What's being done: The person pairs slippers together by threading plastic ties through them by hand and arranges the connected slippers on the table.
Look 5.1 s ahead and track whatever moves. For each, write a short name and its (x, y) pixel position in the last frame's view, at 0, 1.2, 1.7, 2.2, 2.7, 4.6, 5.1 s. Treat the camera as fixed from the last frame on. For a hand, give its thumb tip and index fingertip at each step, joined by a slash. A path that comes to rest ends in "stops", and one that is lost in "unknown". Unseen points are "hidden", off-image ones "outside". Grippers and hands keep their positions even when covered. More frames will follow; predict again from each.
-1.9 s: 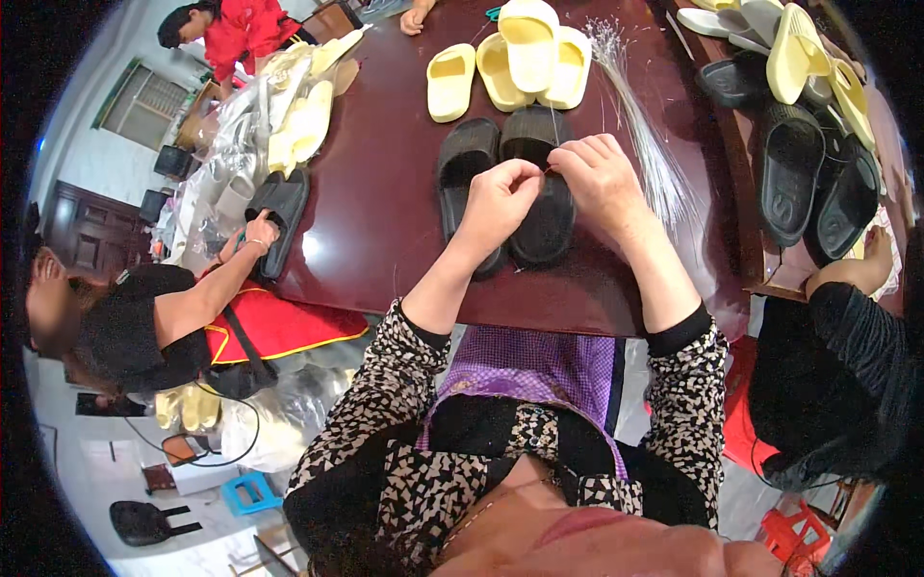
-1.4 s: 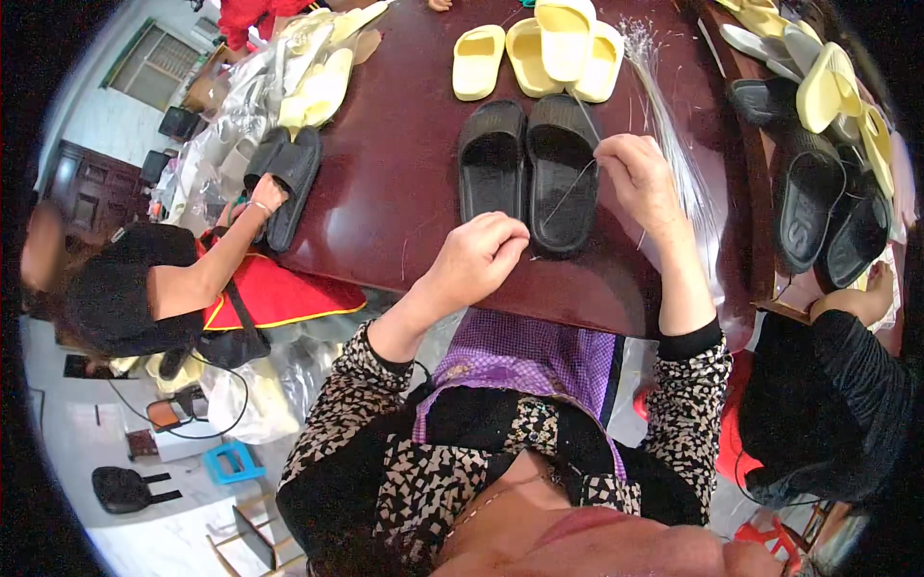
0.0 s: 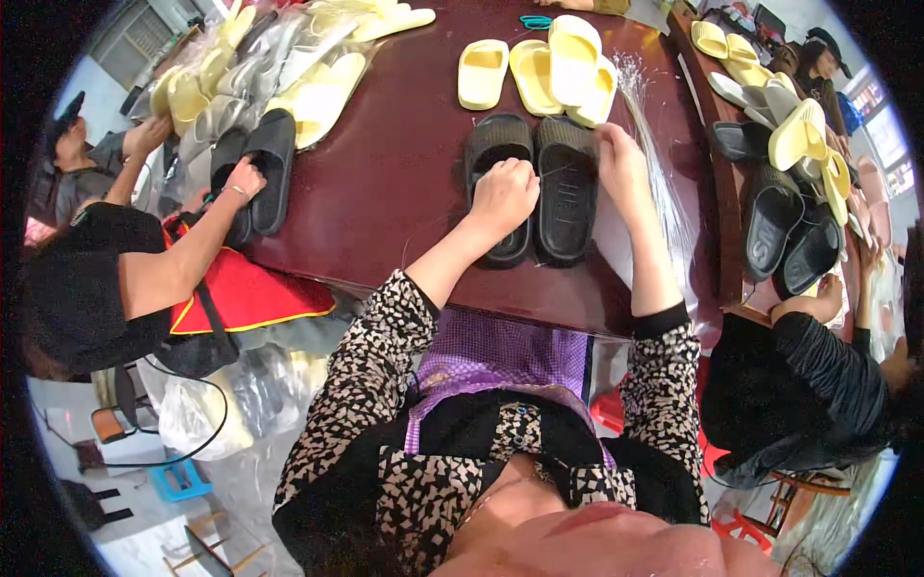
black slide slipper: (495, 162) (547, 203) (552, 202) (556, 213) (548, 208) (513, 227) (513, 227)
thin clear plastic tie: (566, 144) (564, 108) (541, 102) (544, 111) (572, 103) (543, 135) (546, 138)
left hand: (534, 178)/(526, 180) (563, 187)/(560, 183) (566, 179)/(562, 175) (571, 187)/(565, 181) (556, 179)/(554, 170) (533, 133)/(538, 135) (533, 131)/(536, 131)
right hand: (602, 143)/(597, 126) (575, 119)/(569, 105) (555, 120)/(553, 118) (559, 121)/(554, 120) (569, 106)/(566, 104) (559, 151)/(557, 145) (562, 154)/(559, 148)

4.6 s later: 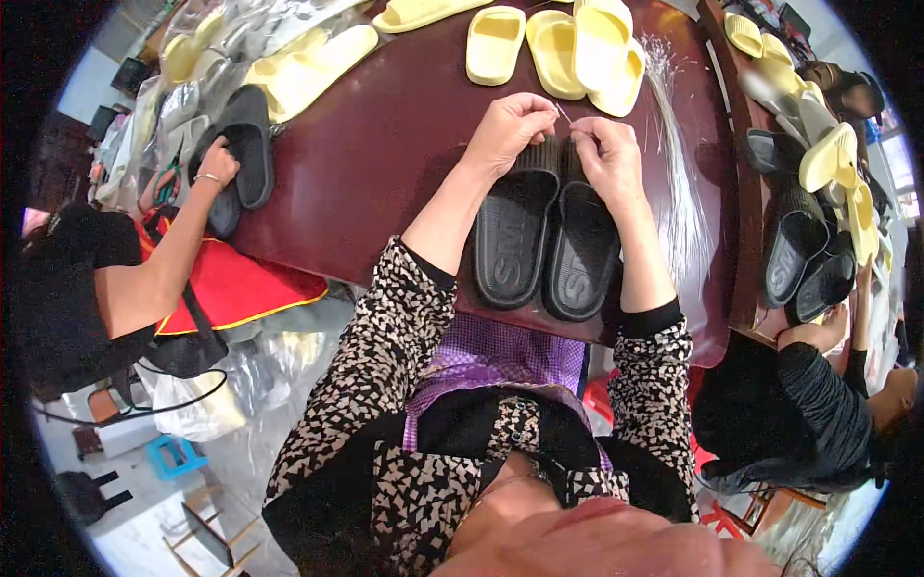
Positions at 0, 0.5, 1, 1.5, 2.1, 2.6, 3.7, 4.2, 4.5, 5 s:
thin clear plastic tie: (564, 115) (567, 120) (568, 114) (573, 112) (575, 114) (572, 111) (553, 99) (558, 92) stops
left hand: (554, 113)/(559, 115) (554, 111)/(557, 112) (558, 106)/(559, 108) (563, 109)/(565, 109) (566, 112)/(568, 112) (566, 110)/(568, 110) (522, 82)/(525, 85) (522, 73)/(525, 76) (524, 69)/(526, 72) (518, 67)/(521, 68)
right hand: (580, 134)/(578, 128) (583, 138)/(580, 131) (584, 130)/(582, 126) (586, 124)/(584, 120) (587, 123)/(588, 122) (586, 122)/(585, 119) (590, 121)/(591, 118) (598, 117)/(597, 115) stops

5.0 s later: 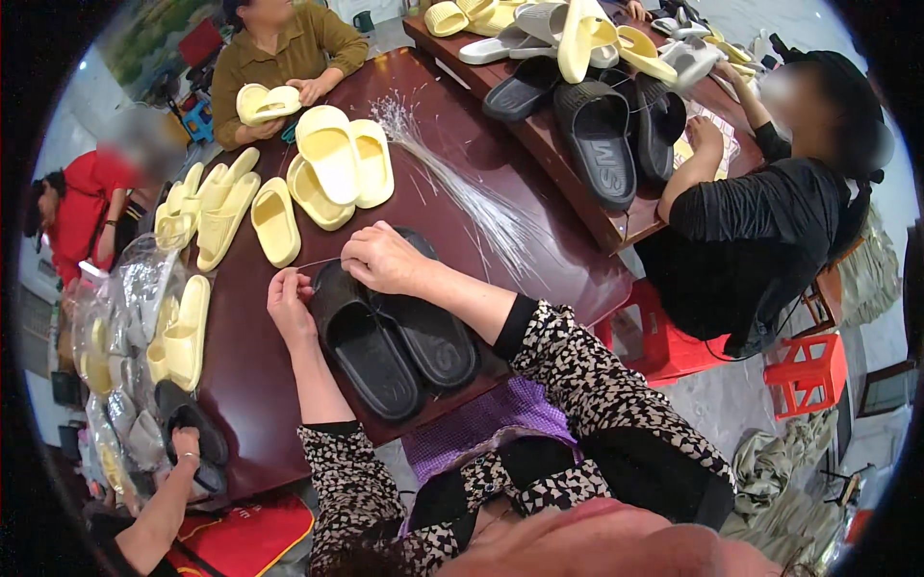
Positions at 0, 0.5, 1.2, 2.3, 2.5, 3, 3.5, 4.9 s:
black slide slipper: (364, 342) (364, 342) (364, 333) (579, 112) (578, 119) (588, 100) (594, 112) (553, 123)
black slide slipper: (429, 325) (429, 325) (411, 280) (648, 106) (642, 104) (646, 87) (645, 102) (619, 118)
pale yellow slide slipper: (329, 153) (329, 153) (329, 153) (329, 153) (329, 153) (329, 153) (329, 153) (332, 174)
left hand: (290, 270)/(293, 268) (291, 268)/(294, 266) (288, 266)/(291, 265) (301, 276)/(306, 273) (298, 282)/(303, 281) (300, 290)/(307, 289) (303, 296)/(308, 295) (299, 279)/(303, 278)
right hand: (352, 264)/(352, 262) (352, 253)/(353, 250) (372, 319)/(362, 298) (594, 91)/(602, 82) (593, 117)/(604, 94) (609, 95)/(614, 79) (624, 112)/(623, 93) (350, 186)/(360, 187)

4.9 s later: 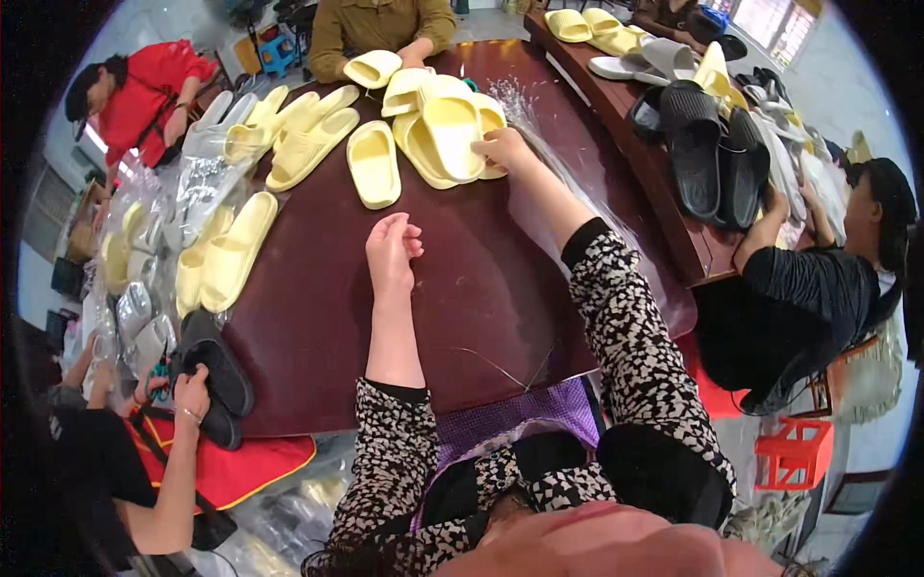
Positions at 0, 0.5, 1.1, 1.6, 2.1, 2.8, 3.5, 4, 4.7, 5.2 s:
pale yellow slide slipper: (452, 127) (425, 119) (491, 122) (515, 158) (514, 190) (514, 170) (714, 191) (718, 162) (736, 146) (728, 159)
pale yellow slide slipper: (374, 164) (376, 170) (422, 173) (446, 201) (457, 211) (460, 194) (661, 199) (672, 167) (691, 143) (685, 155)
left hand: (403, 216)/(406, 216) (381, 217)/(379, 212) (424, 220)/(418, 219) (427, 233)/(403, 221) (454, 247)/(431, 221) (436, 220)/(429, 212) (437, 218)/(431, 210) (439, 225)/(431, 215) (429, 235)/(421, 224) (511, 282)/(517, 275)
right hand: (473, 144)/(479, 149) (462, 128)/(461, 127) (537, 149)/(527, 141) (544, 186)/(540, 177) (540, 211)/(544, 201) (482, 169)/(493, 171) (695, 192)/(701, 197) (696, 152)/(703, 156) (709, 138)/(716, 139) (617, 141)/(619, 136)

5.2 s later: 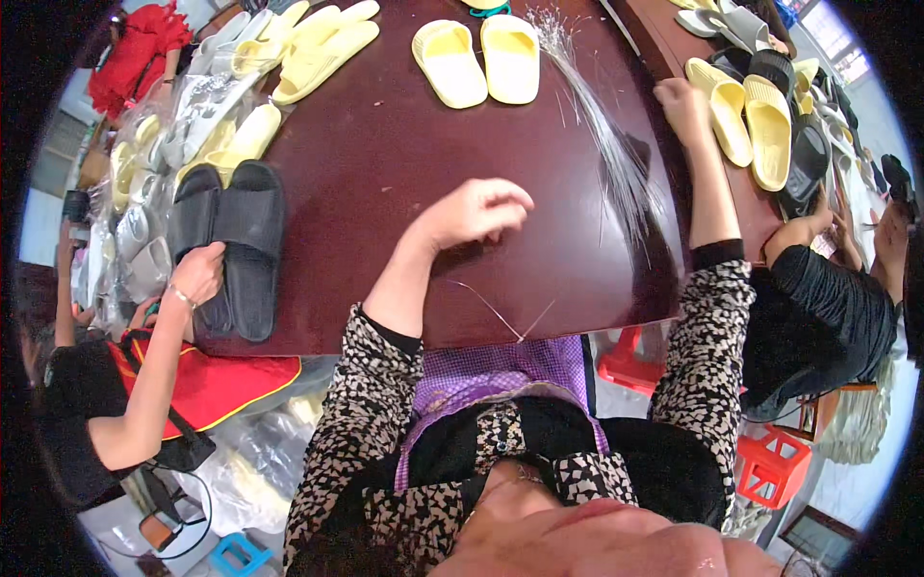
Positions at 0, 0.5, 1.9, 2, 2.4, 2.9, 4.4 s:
thin clear plastic tie: hidden hidden (586, 123) (534, 205) (478, 205) (509, 281) hidden
left hand: (520, 214)/(529, 208) (537, 254)/(547, 247) (525, 198)/(532, 190) (500, 193)/(508, 188) (477, 210)/(491, 213) (540, 241)/(549, 252) (844, 501)/(879, 270)
right hand: (663, 87)/(666, 83) (615, 89)/(625, 90) (592, 155)/(581, 157) (541, 204)/(534, 211) (514, 245)/(511, 254) (551, 173)/(535, 174) unknown

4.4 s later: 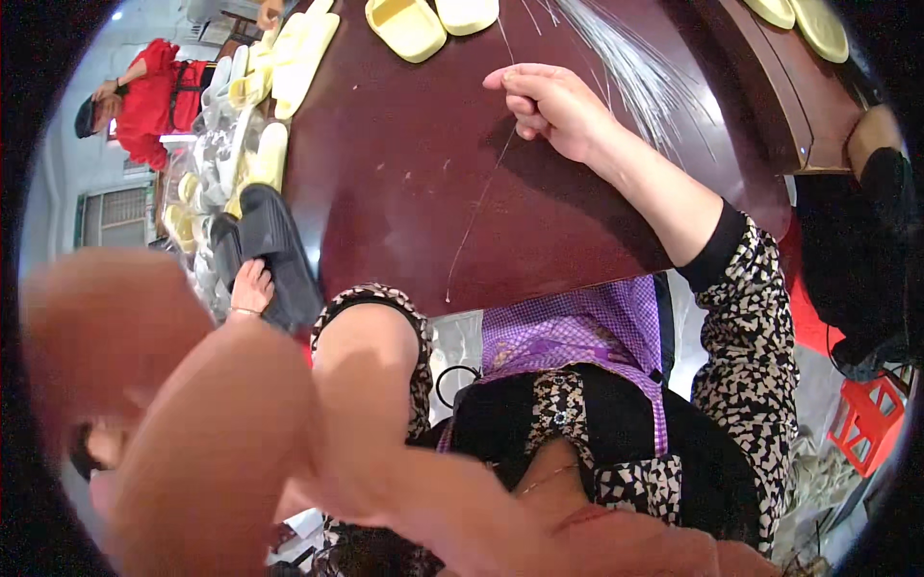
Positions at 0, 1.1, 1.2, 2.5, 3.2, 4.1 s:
left hand: (169, 516)/(104, 376) (209, 328)/(200, 216) (207, 328)/(197, 217) (145, 450)/(155, 441) (176, 500)/(162, 500) (190, 469)/(154, 422)

